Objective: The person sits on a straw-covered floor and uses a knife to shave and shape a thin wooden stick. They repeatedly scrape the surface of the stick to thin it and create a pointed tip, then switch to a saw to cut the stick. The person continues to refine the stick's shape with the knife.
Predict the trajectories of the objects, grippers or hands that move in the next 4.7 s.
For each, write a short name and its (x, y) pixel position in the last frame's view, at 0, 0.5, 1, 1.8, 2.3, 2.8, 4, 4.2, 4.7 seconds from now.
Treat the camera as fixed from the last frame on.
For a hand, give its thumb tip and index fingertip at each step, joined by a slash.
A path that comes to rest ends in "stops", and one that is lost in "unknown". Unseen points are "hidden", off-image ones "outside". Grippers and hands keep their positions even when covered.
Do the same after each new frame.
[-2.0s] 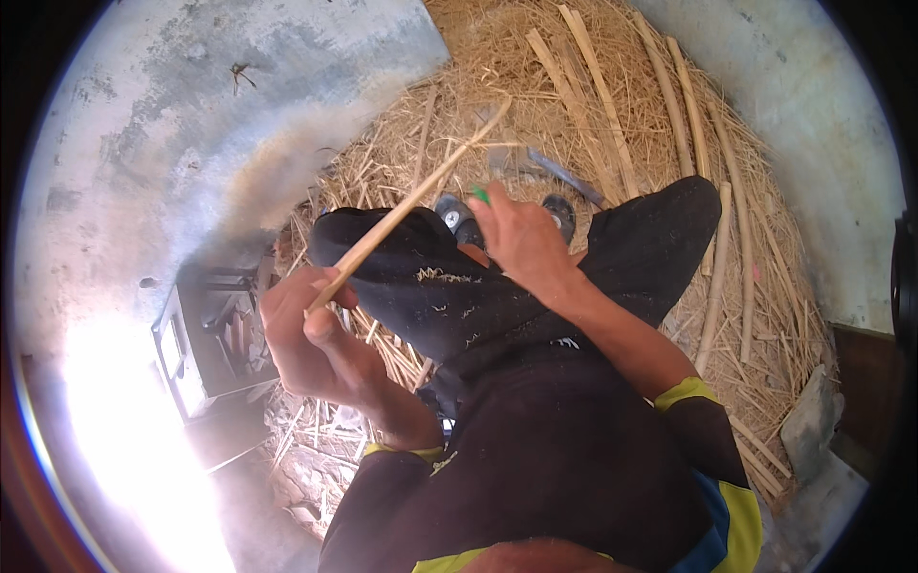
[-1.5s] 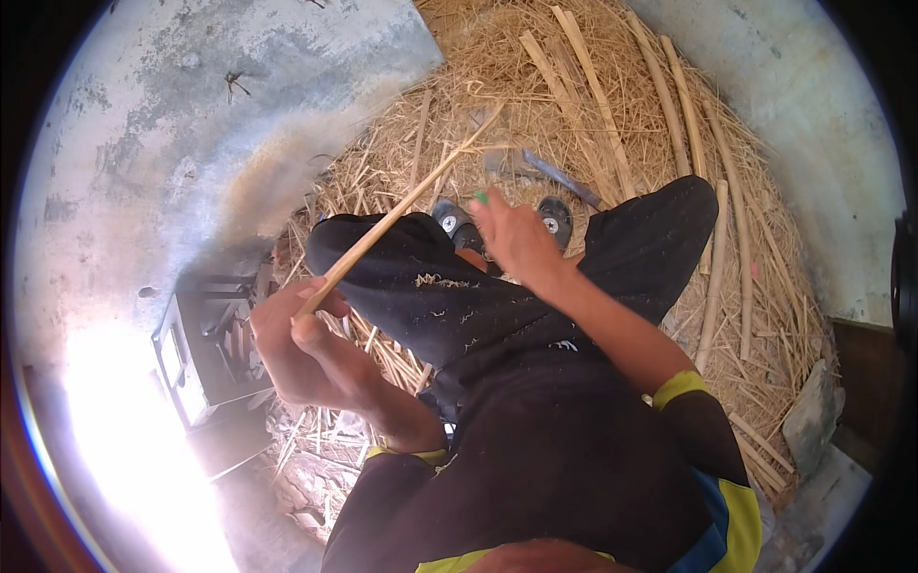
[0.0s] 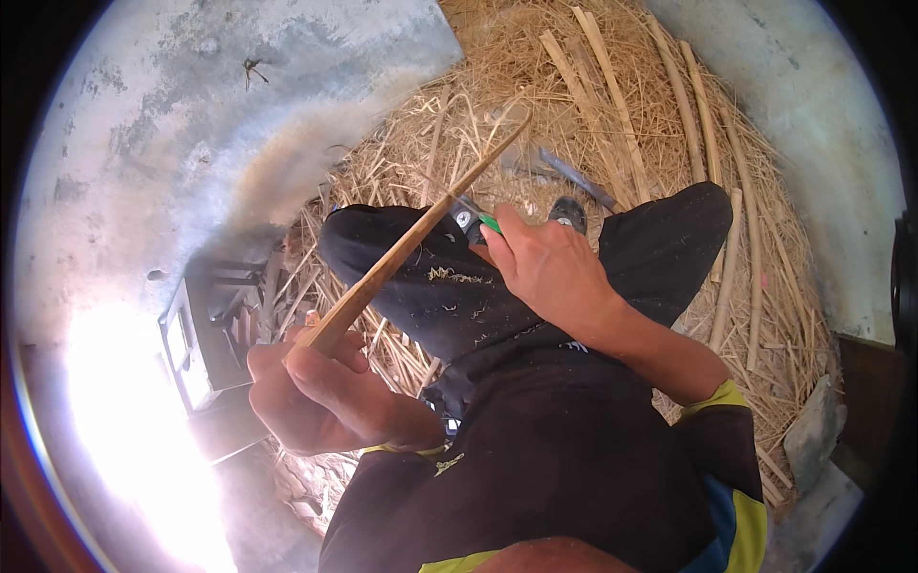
thin bamboo stick: (427, 222) (428, 219) (428, 223) (404, 242) (394, 235) (411, 249) (437, 186) (402, 137) (370, 40)
green-handled knife: (488, 221) (494, 219) (486, 209) (488, 205) (504, 196) (451, 277) (590, 157) (562, 191) (562, 191)
left hand: (282, 374)/(313, 354) (278, 361)/(299, 341) (271, 356)/(295, 335) (256, 315)/(281, 309) (252, 302)/(282, 306) (283, 358)/(313, 330) (230, 319)/(264, 294) (191, 199)/(223, 214) (171, 35)/(210, 61)
right hand: (478, 253)/(501, 249) (484, 234)/(502, 229) (488, 215)/(502, 206) (491, 201)/(505, 190) (497, 185)/(499, 189) (464, 269)/(487, 261) (576, 159)/(585, 166) (591, 198)/(601, 198) (607, 208)/(611, 200)

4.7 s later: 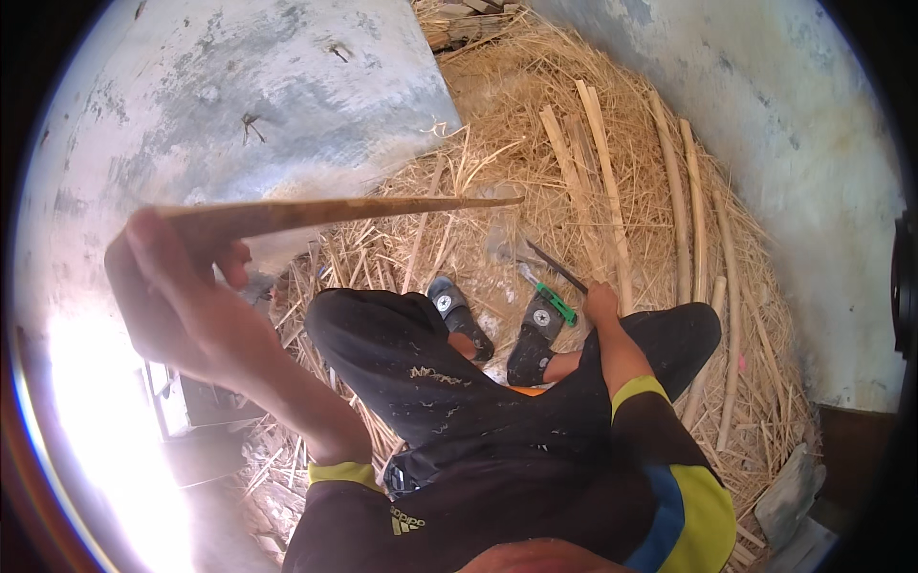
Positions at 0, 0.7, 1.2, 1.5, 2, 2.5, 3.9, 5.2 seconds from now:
thin bamboo stick: (337, 211) (328, 183) (319, 203) (324, 215) (345, 205) (337, 211) (367, 214) (378, 174)
long dark machete blade with wooden handle: (565, 272) (554, 286) (347, 409) (454, 330) (391, 388) (507, 313) (488, 335) (554, 256)
left hand: (131, 209)/(180, 219) (173, 111)/(207, 104) (180, 109)/(226, 101) (182, 117)/(233, 110) (177, 114)/(220, 104) (159, 129)/(209, 133) (177, 130)/(219, 142) (208, 61)/(250, 85)
right hand: (588, 297)/(592, 289) (591, 253)/(583, 242) (528, 262)/(539, 260) (539, 269)/(549, 272) (517, 266)/(529, 274) (543, 255)/(552, 257) (514, 249)/(525, 253) (557, 261)/(560, 260)

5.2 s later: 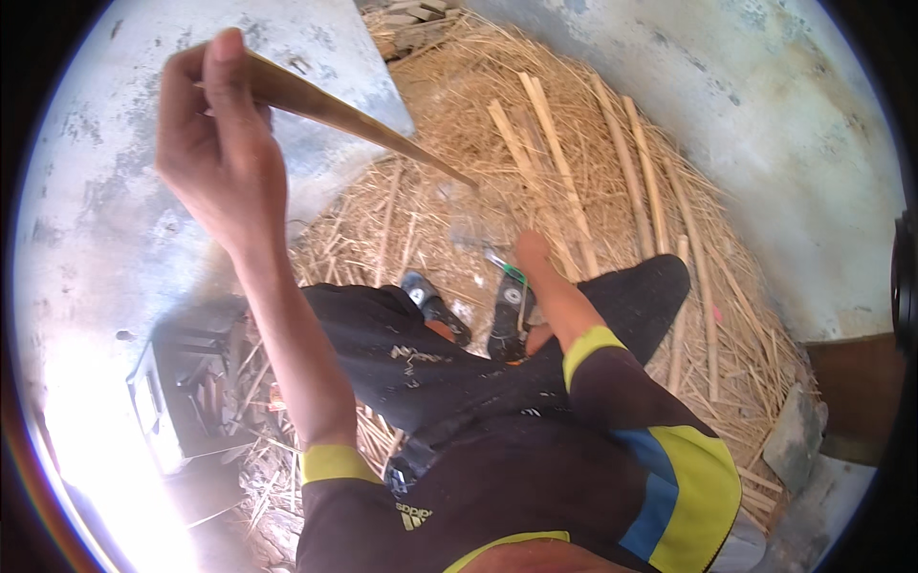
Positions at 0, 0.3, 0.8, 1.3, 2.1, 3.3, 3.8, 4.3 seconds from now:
thin bamboo stick: (359, 125) (347, 131) (330, 136) (336, 168) (326, 199) (308, 244) (331, 329) (357, 346)
green-handled knife: (506, 268) (506, 268) (506, 268) (506, 268) (506, 269) (539, 136) (459, 267) (388, 374)
long dark machete blade with wooden handle: (516, 225) (496, 223) (465, 264) (542, 247) stops
left hand: (233, 32)/(254, 61) (208, 45)/(236, 78) (206, 65)/(223, 105) (190, 117)/(203, 140) (163, 199)/(179, 227) (189, 257)/(211, 274) (262, 389)/(259, 370) (309, 411)/(292, 390)
right hand: (522, 241)/(524, 241) (506, 243)/(508, 254) (500, 248)/(501, 263) (558, 250)/(563, 245) (520, 289)/(528, 288) (621, 164)/(618, 160) (472, 310)/(474, 263) (427, 411)/(420, 378)

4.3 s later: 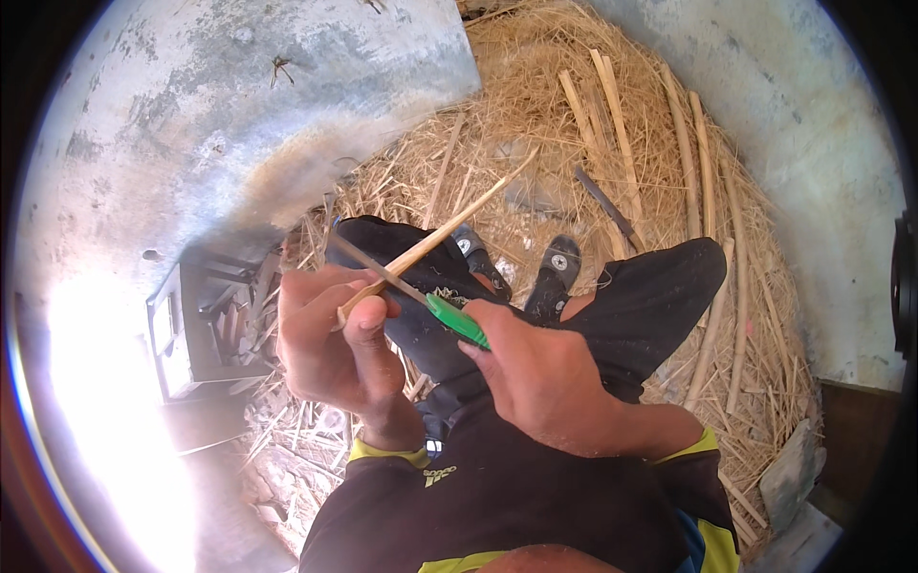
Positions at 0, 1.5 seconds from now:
thin bamboo stick: (438, 235) (454, 212)
green-handled knife: (435, 305) (558, 248)
right hand: (478, 340)/(478, 303) (554, 282)/(564, 274)

